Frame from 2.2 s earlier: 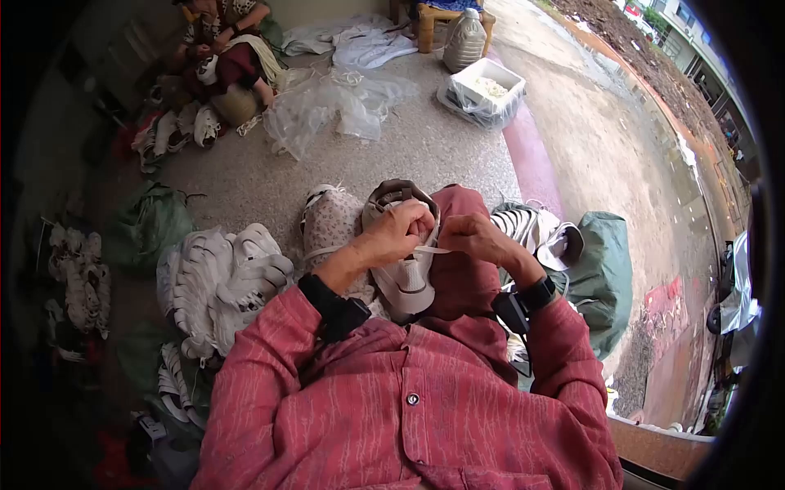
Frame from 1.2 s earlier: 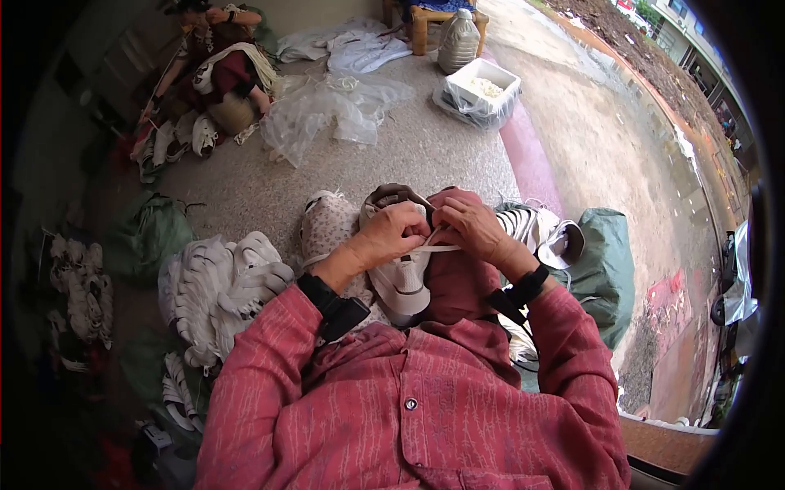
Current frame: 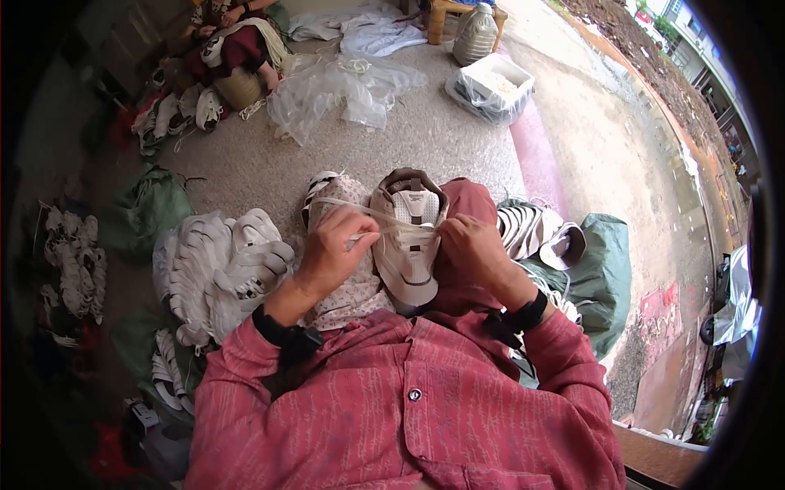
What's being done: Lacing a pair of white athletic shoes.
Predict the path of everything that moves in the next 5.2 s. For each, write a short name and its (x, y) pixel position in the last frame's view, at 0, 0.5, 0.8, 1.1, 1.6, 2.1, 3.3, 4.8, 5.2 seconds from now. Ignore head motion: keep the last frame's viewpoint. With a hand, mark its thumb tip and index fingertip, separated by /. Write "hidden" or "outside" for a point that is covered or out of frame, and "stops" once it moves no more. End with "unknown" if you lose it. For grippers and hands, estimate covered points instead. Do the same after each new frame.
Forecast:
flat white shoelace: (399, 225) (425, 235) (422, 231) (419, 233) (411, 233) (406, 229) (387, 236) (400, 235) (386, 245)
left hand: (373, 238)/(370, 228) (416, 230)/(407, 221) (418, 219)/(407, 218) (417, 222)/(404, 229) (414, 217)/(399, 231) (372, 157)/(368, 168) (163, 265)/(167, 257) (387, 225)/(383, 209) (391, 235)/(399, 218)
right hand: (444, 235)/(444, 230) (441, 238)/(442, 242) (449, 233)/(439, 236) (432, 237)/(430, 244) (442, 231)/(436, 238) (429, 239)/(427, 245) (598, 273)/(590, 270) (403, 235)/(411, 230) (413, 229)/(408, 222)

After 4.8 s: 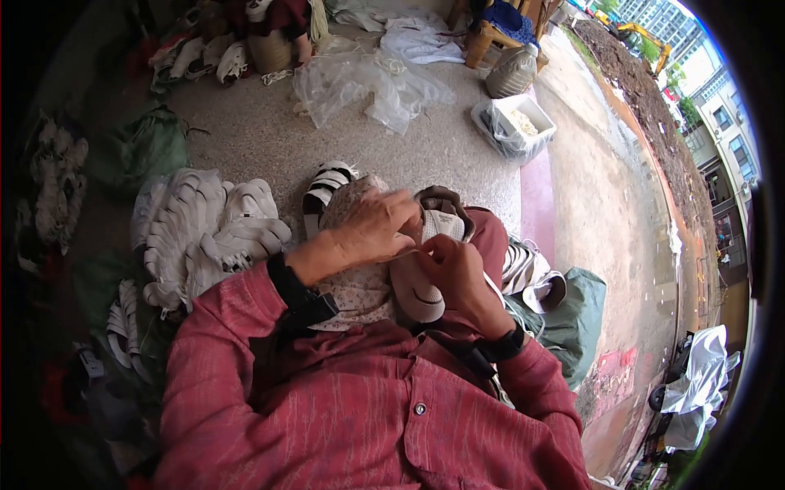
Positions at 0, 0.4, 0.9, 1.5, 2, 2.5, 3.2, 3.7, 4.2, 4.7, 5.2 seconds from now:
white athletic shoe with brown collar: (421, 272) (421, 271) (426, 261) (430, 259) (426, 259) (425, 257) (425, 257) (425, 257) (426, 261) (427, 258) (424, 266)
flat white shoelace: (420, 249) (404, 256) (459, 246) (452, 249) (459, 240) (509, 277) (459, 258) (428, 247) (433, 253) stops
left hand: (411, 236)/(411, 220) (412, 247)/(425, 233) (426, 268)/(418, 247) (411, 259)/(410, 255) (424, 238)/(437, 221) (449, 157)/(446, 200) (156, 157)/(169, 152) (432, 206)/(432, 202) (424, 240)/(446, 202) (431, 236)/(441, 200) (421, 242)/(420, 231)
right hand: (423, 250)/(430, 247) (436, 247)/(432, 239) (501, 208)/(504, 210) (613, 215)/(610, 212) (688, 257)/(685, 246) (629, 252)/(623, 230) (623, 289)/(619, 294) (614, 307)/(611, 296) (460, 257)/(461, 249) (451, 249)/(450, 247) (442, 251)/(437, 244)

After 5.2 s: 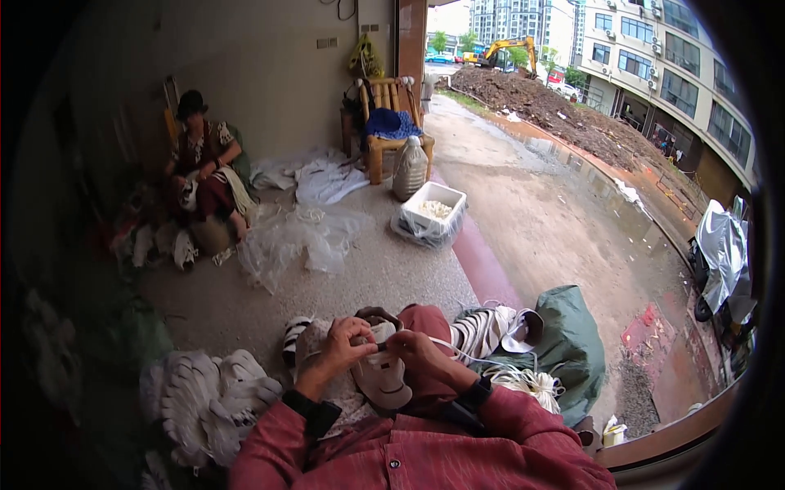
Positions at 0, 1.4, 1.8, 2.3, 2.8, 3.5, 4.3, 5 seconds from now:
flat white shoelace: (385, 354) (338, 355) (377, 352) (376, 356) (356, 350) (331, 351) (375, 350) (376, 354)
left hand: (373, 349)/(368, 341) (216, 328)/(210, 326) (369, 348)/(370, 340) (368, 344)/(362, 341) (336, 341)/(326, 343) (104, 344)/(122, 354) (370, 340)/(370, 336) (369, 344)/(365, 346)
right hand: (392, 348)/(387, 345) (401, 316)/(396, 310) (395, 344)/(389, 340) (390, 340)/(390, 341) (381, 324)/(380, 315) (373, 323)/(374, 325) (378, 327)/(379, 329) (381, 324)/(381, 329)

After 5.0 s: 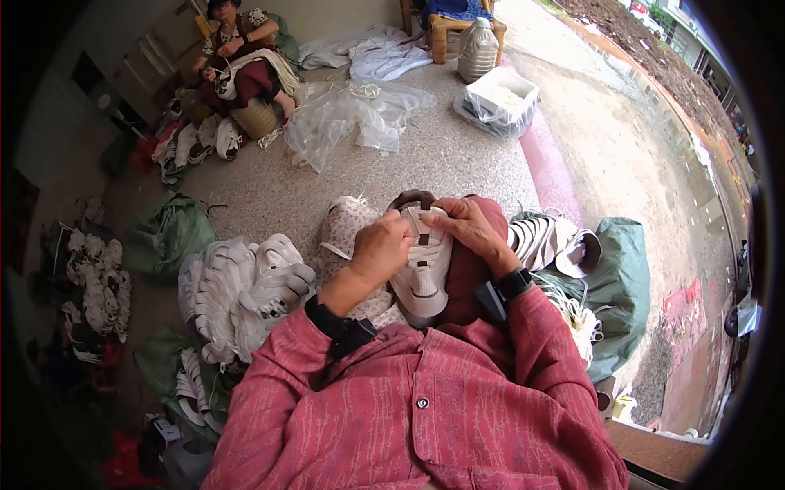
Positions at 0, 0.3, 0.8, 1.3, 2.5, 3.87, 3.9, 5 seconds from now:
flat white shoelace: (417, 251) (418, 250) (419, 252) (418, 250) (414, 255) (448, 247) (448, 247) (432, 244)
left hand: (410, 238)/(406, 240) (407, 239)/(403, 239) (414, 239)/(410, 237) (413, 244)/(411, 240) (413, 242)/(418, 214) (408, 238)/(410, 222) (410, 241)/(412, 228) (413, 235)/(410, 234)
right hand: (427, 216)/(426, 222) (427, 217)/(427, 223) (426, 219)/(423, 222) (436, 244)/(424, 224) (434, 242)/(433, 244) (559, 238)/(564, 224) (546, 240)/(549, 223) (457, 240)/(460, 242)

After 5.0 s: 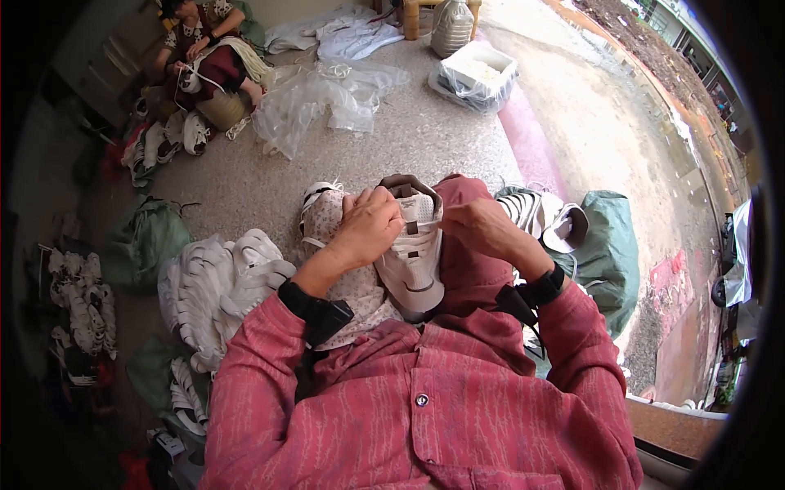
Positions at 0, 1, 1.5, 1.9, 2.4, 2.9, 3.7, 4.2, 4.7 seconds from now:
flat white shoelace: (420, 233) (425, 227) (427, 226) (424, 232) (428, 234) (437, 236) (403, 222) (404, 229) (421, 233)
left hand: (398, 225)/(395, 224) (337, 239)/(325, 242) (423, 218)/(423, 211) (423, 225)/(425, 219) (420, 224)/(423, 217) (418, 225)/(420, 219) (312, 115)/(312, 116) (362, 208)/(362, 191) (421, 214)/(410, 203)
right hand: (446, 228)/(450, 229) (587, 243)/(586, 235) (451, 222)/(448, 217) (447, 225)/(445, 225) (439, 224)/(439, 208) (433, 234)/(430, 216) (436, 202)/(435, 203) (454, 232)/(450, 219) (453, 230)/(444, 231)

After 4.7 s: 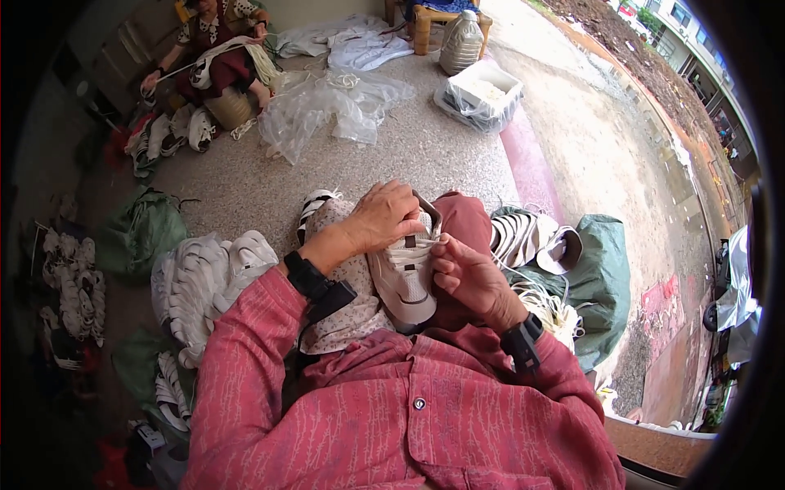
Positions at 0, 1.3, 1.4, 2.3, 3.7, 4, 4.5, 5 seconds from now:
flat white shoelace: (420, 245) (411, 245) (413, 241) (414, 251) (375, 252) (375, 255) (388, 249) (386, 260)
left hand: (420, 226)/(410, 216) (420, 211)/(409, 215) (403, 198)/(394, 202) (414, 226)/(422, 212) (193, 257)/(209, 245) (333, 233)/(341, 228) (381, 247)/(377, 251) (380, 240)/(373, 236)
right hand: (451, 244)/(442, 245) (458, 241)/(454, 246) (456, 238)/(453, 240) (439, 249)/(443, 242) (440, 236)/(437, 231) (404, 247)/(404, 249) (396, 245)/(401, 251) (398, 250)/(402, 248)

